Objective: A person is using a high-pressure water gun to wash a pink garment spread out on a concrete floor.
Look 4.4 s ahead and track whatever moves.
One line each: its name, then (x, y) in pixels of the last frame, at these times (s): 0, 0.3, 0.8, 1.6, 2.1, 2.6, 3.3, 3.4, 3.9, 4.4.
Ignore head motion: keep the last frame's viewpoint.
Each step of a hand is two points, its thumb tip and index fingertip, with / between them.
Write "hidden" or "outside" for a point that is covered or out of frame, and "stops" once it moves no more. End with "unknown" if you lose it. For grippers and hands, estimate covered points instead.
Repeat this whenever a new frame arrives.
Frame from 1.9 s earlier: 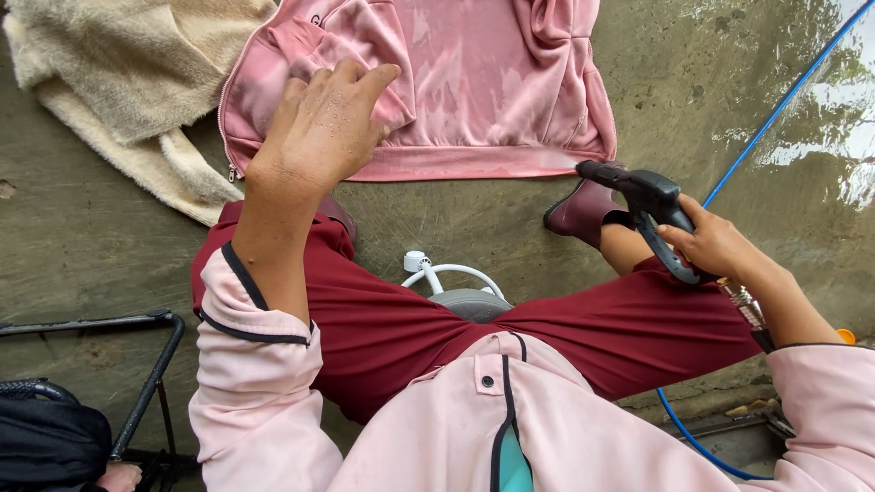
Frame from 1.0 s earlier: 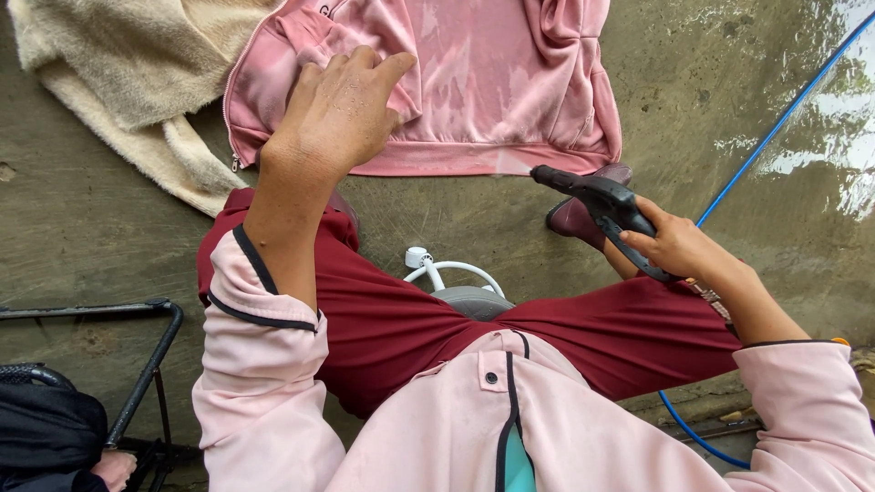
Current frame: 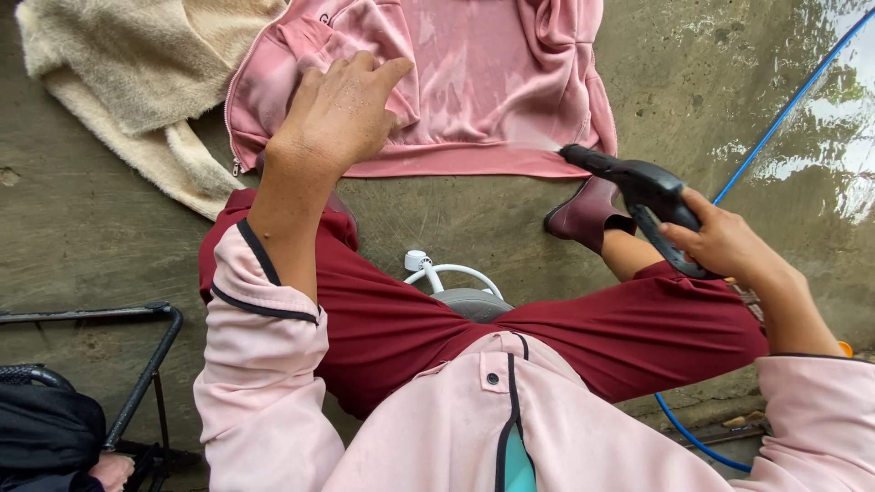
black pressure washer gun: (645, 187) (586, 190) (510, 189) (436, 184) (353, 185) (388, 185) (606, 201) (615, 203) (636, 206) (672, 216)
left hand: (386, 122)/(405, 68) (379, 118)/(404, 65) (370, 121)/(392, 70) (330, 132)/(339, 81) (313, 142)/(314, 87) (306, 137)/(311, 83) (382, 121)/(400, 91) (388, 132)/(405, 113) (490, 172)/(487, 173) (508, 202)/(505, 181)
right hand: (665, 229)/(673, 201) (609, 228)/(605, 195) (539, 227)/(528, 184) (463, 223)/(456, 179) (391, 223)/(377, 173) (419, 223)/(412, 178) (601, 240)/(606, 222) (610, 245)/(614, 226) (630, 244)/(628, 237) (661, 246)/(658, 245)

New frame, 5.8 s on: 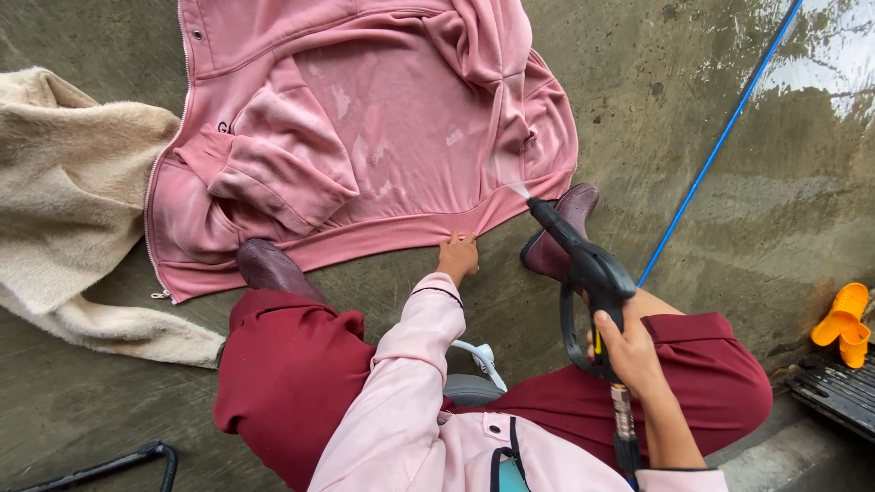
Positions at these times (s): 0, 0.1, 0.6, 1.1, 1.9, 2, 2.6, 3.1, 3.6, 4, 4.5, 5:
black pressure washer gun: (596, 276) (589, 263) (565, 274) (557, 287) (547, 279) (542, 290) (539, 304) (573, 325) (547, 311) (509, 332) (525, 331) (513, 326)
left hand: (476, 270)/(470, 246) (477, 270)/(471, 245) (478, 269)/(471, 243) (475, 267)/(475, 244) (418, 237)/(425, 214) (416, 234)/(423, 219) (439, 242)/(442, 238) (472, 259)/(481, 241) (443, 284)/(431, 252) (445, 291)/(434, 250) (443, 293)/(433, 252) (431, 285)/(435, 253)
right hand: (600, 314)/(601, 306) (589, 303)/(591, 296) (569, 309)/(572, 305) (564, 322)/(567, 304) (556, 326)/(554, 317) (554, 330)/(553, 322) (550, 346)/(550, 326) (583, 367)/(584, 352) (554, 362)/(555, 348) (526, 372)/(529, 352) (537, 372)/(539, 351) (527, 370)/(530, 352)

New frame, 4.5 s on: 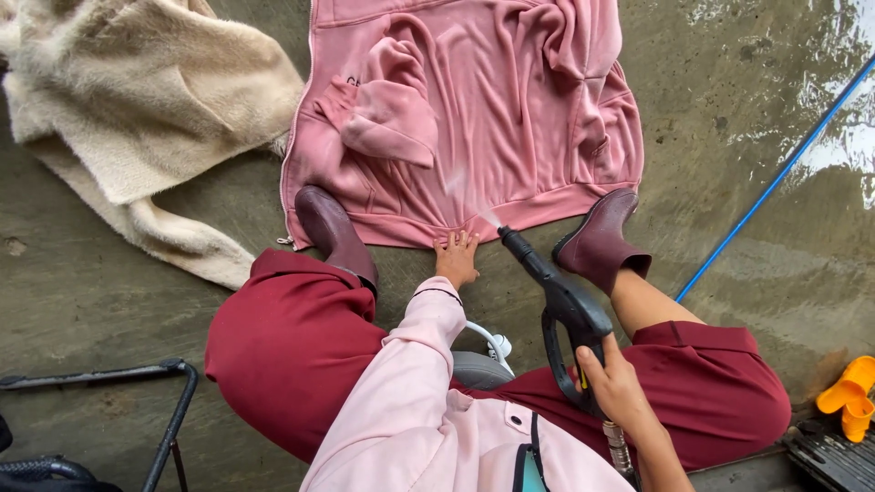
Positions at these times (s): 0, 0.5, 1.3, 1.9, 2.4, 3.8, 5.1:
black pressure washer gun: (573, 309) (562, 302) (521, 298) (491, 288) (453, 290) (523, 284) (600, 278)
pink zip-up jacket: (465, 112) (465, 112) (465, 112) (465, 112) (465, 112) (465, 112) (488, 127)
left hand: (478, 274)/(476, 234) (468, 264)/(477, 235) (442, 251)/(439, 233) (432, 249)/(432, 235) (434, 251)/(426, 236) (423, 235)/(424, 233) (445, 187)/(441, 176)
right hand: (581, 348)/(581, 332) (572, 344)/(573, 331) (539, 337)/(534, 319) (511, 331)/(511, 318) (474, 325)/(476, 298) (537, 322)/(540, 315) (605, 325)/(605, 317)

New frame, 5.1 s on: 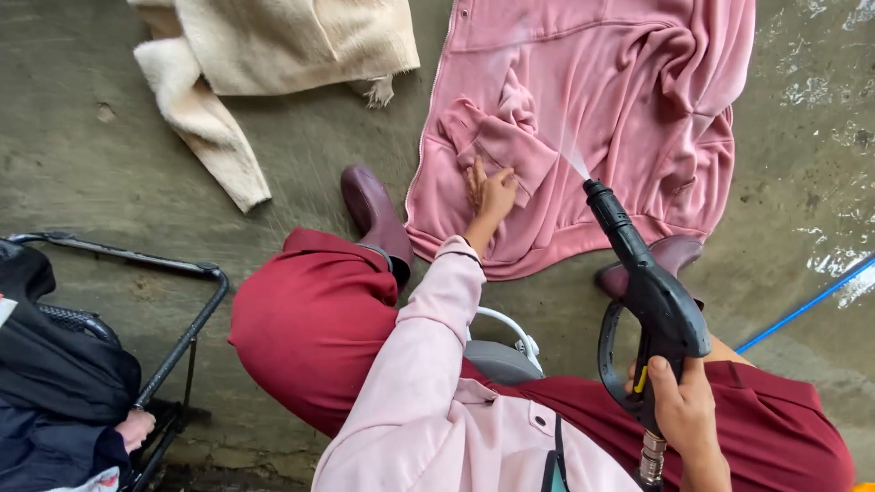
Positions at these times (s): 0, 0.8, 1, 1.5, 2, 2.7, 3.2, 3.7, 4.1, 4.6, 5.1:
black pressure washer gun: (662, 309) (605, 339) (601, 336) (522, 342) (556, 272) (565, 317) (622, 291) (647, 308) (626, 309) (627, 315) (616, 321)
left hand: (515, 178)/(515, 167) (475, 264)/(469, 251) (472, 275)/(468, 261) (478, 279)/(471, 257) (475, 274)/(472, 259) (476, 276)/(471, 255) (476, 274)/(471, 252) (478, 274)/(472, 254) (476, 274)/(470, 256) (478, 274)/(472, 260) (485, 290)/(473, 259)
right hand: (655, 356)/(654, 349) (614, 379)/(615, 361) (606, 388)/(615, 362) (556, 378)/(541, 331) (596, 322)/(571, 263) (632, 354)/(585, 308) (677, 345)/(645, 289) (648, 357)/(668, 322) (626, 351)/(627, 344) (625, 356)/(628, 349) (612, 366)/(614, 360)

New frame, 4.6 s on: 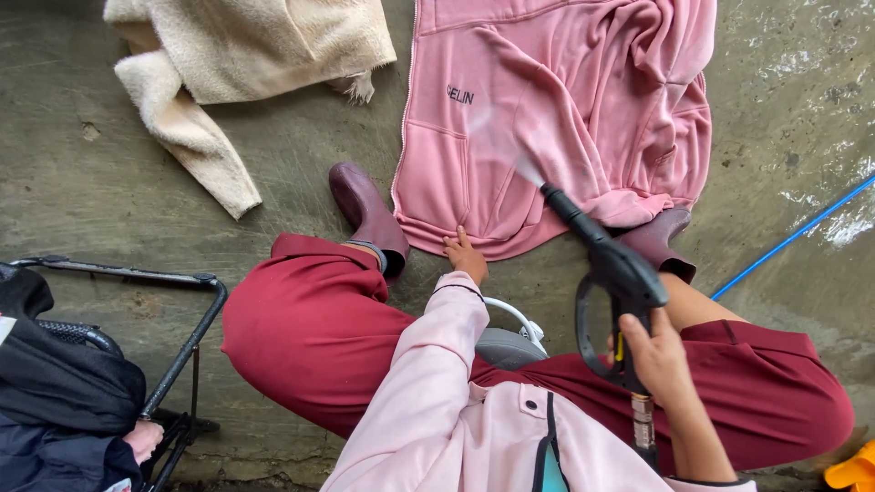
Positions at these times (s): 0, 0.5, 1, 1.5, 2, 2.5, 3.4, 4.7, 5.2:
black pressure washer gun: (623, 277) (613, 283) (588, 303) (627, 319) (615, 301) (610, 282) (565, 307) (801, 333) (658, 307)
pink zip-up jacket: (554, 120) (554, 120) (554, 120) (570, 142) (573, 155) (580, 161) (629, 156) (559, 106) (556, 91)
left hand: (476, 261)/(469, 247) (485, 275)/(470, 248) (479, 227)/(475, 221) (442, 190)/(448, 183) (402, 194)/(408, 196) (395, 210)/(391, 212) (360, 131)/(372, 119) (617, 90)/(606, 98) (520, 210)/(511, 169)
right hand: (626, 316)/(627, 311) (614, 326)/(616, 322) (596, 345)/(596, 335) (632, 362)/(630, 363) (631, 338)/(624, 317) (627, 316)/(618, 306) (588, 350)/(581, 307) (783, 369)/(772, 359) (659, 348)/(656, 346)

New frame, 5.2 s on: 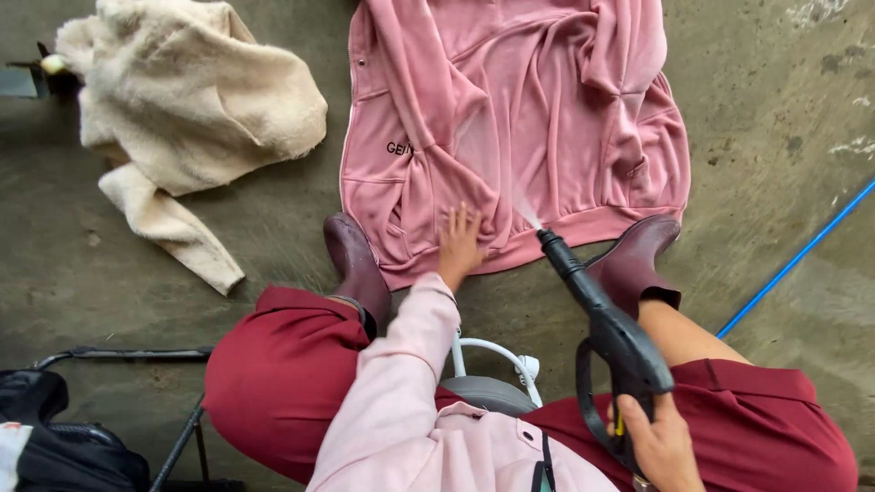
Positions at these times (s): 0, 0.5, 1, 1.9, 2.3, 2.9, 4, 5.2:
black pressure washer gun: (623, 350) (578, 306) (544, 309) (570, 282) (575, 332) (584, 329) (598, 303) (577, 319)
left hand: (492, 245)/(476, 206) (491, 264)/(487, 225) (484, 268)/(490, 228) (493, 287)/(504, 269) (514, 306)/(531, 278) (494, 282)/(505, 260) (519, 243)/(507, 208) (525, 285)/(541, 264)
right hand: (626, 397)/(626, 393) (577, 360)/(577, 369) (546, 355)/(554, 349) (573, 325)/(582, 313) (581, 376)/(592, 358) (586, 370)/(601, 349) (600, 351)/(609, 337) (584, 363)/(599, 336)

